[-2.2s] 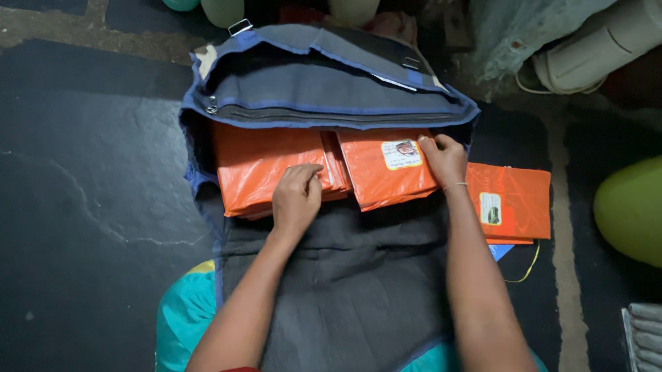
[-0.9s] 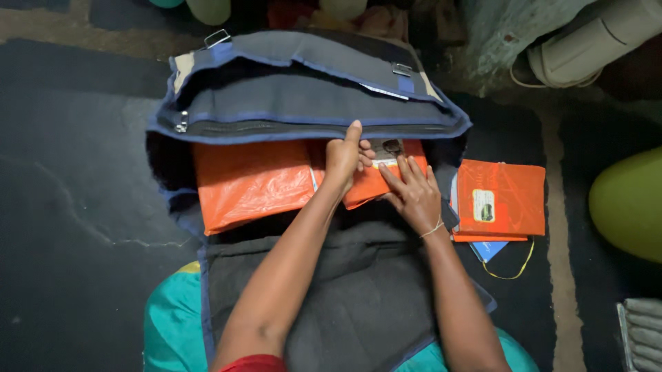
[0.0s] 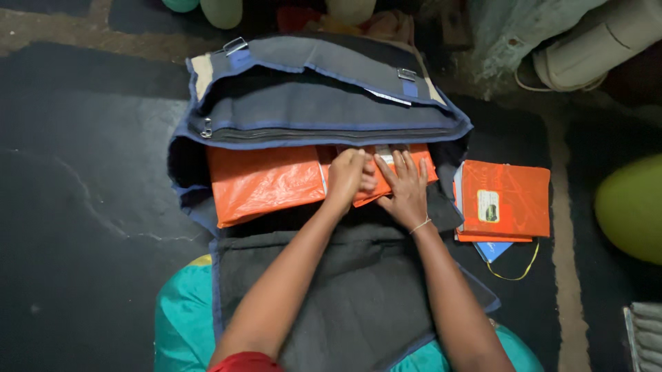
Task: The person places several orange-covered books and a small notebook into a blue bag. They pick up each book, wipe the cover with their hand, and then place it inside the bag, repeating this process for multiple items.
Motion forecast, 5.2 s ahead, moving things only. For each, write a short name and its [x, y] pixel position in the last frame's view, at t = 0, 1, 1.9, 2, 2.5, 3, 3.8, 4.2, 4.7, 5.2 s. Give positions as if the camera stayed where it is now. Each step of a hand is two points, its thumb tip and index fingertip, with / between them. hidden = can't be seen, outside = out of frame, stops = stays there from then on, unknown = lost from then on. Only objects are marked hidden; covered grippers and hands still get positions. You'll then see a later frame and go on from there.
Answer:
orange-covered book with green picture label: [505, 199] [505, 199] [488, 170] [488, 170] [503, 168] [466, 142] [334, 210] [301, 185] [279, 183] [274, 179]
left hand: [361, 151]/[369, 160] [333, 180]/[329, 175] [332, 178]/[328, 174] [333, 177]/[329, 173] [333, 179]/[328, 172] [254, 157]/[266, 149] [231, 132]/[250, 150] [250, 138]/[258, 165] [244, 139]/[257, 165] [245, 140]/[256, 165]
right hand: [380, 197]/[378, 157] [472, 170]/[485, 162] [467, 196]/[518, 192] [470, 195]/[506, 198] [493, 193]/[509, 188] [503, 201]/[507, 184] [383, 200]/[372, 195] [329, 165]/[325, 170] [276, 220]/[279, 181] [254, 209]/[253, 182]

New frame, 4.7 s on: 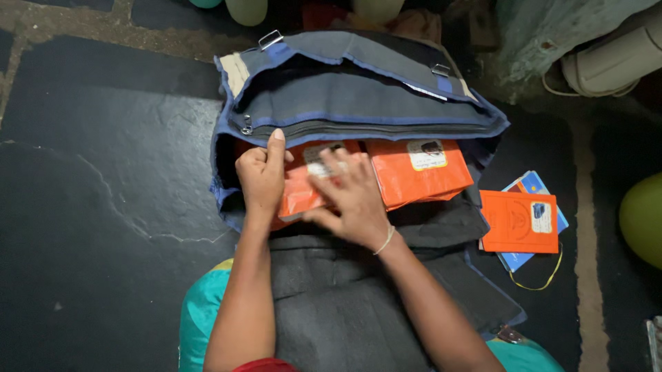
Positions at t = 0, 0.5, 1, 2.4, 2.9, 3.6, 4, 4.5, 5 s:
orange-covered book with green picture label: [313, 179] [304, 175] stops
small orange-covered book with blue picture label: [518, 222] [518, 222] [518, 222] [518, 222] [517, 228] [538, 213] [542, 191] [421, 176] [423, 174]
left hand: [279, 133]/[290, 160] [279, 134]/[288, 160] [275, 136]/[286, 160] [313, 154]/[303, 161] [316, 155]/[305, 160] stops
right hand: [308, 217]/[313, 176] [282, 204]/[283, 177] [362, 202]/[369, 169] [368, 203]/[378, 172] [468, 215]/[498, 211] [512, 207]/[517, 192] [584, 253]/[566, 208] [421, 199]/[393, 184] [422, 185]/[417, 175]

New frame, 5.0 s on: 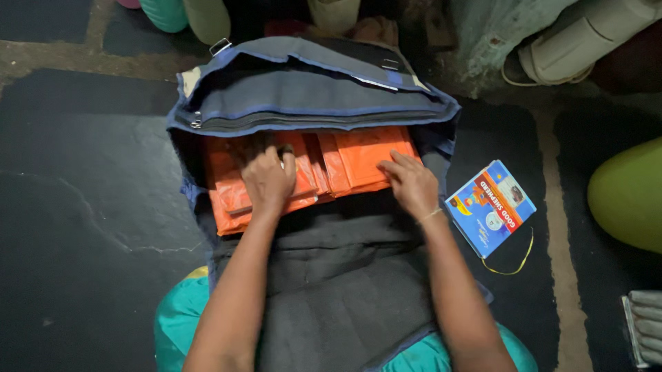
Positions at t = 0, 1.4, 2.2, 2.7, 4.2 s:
blue Good Shepherd notebook with yellow ribbon: [490, 208] [493, 185] [393, 205] [366, 160] [362, 154]
left hand: [286, 152]/[277, 160] [285, 151]/[275, 161] [285, 153]/[277, 162] [283, 156]/[278, 162] [325, 211]/[299, 160]
right hand: [387, 174]/[382, 165] [490, 188]/[495, 185] [416, 179]/[403, 169] [391, 138]/[407, 126] [350, 201]/[363, 155]

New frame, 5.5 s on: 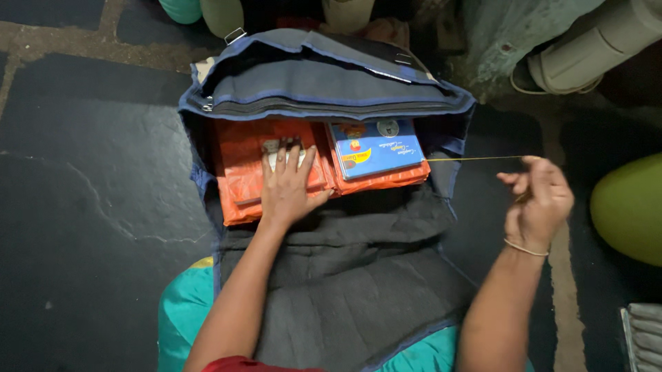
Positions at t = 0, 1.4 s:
left hand: [327, 191]/[310, 147] [343, 192]/[311, 145]
right hand: [537, 160]/[524, 161] [420, 163]/[418, 167]

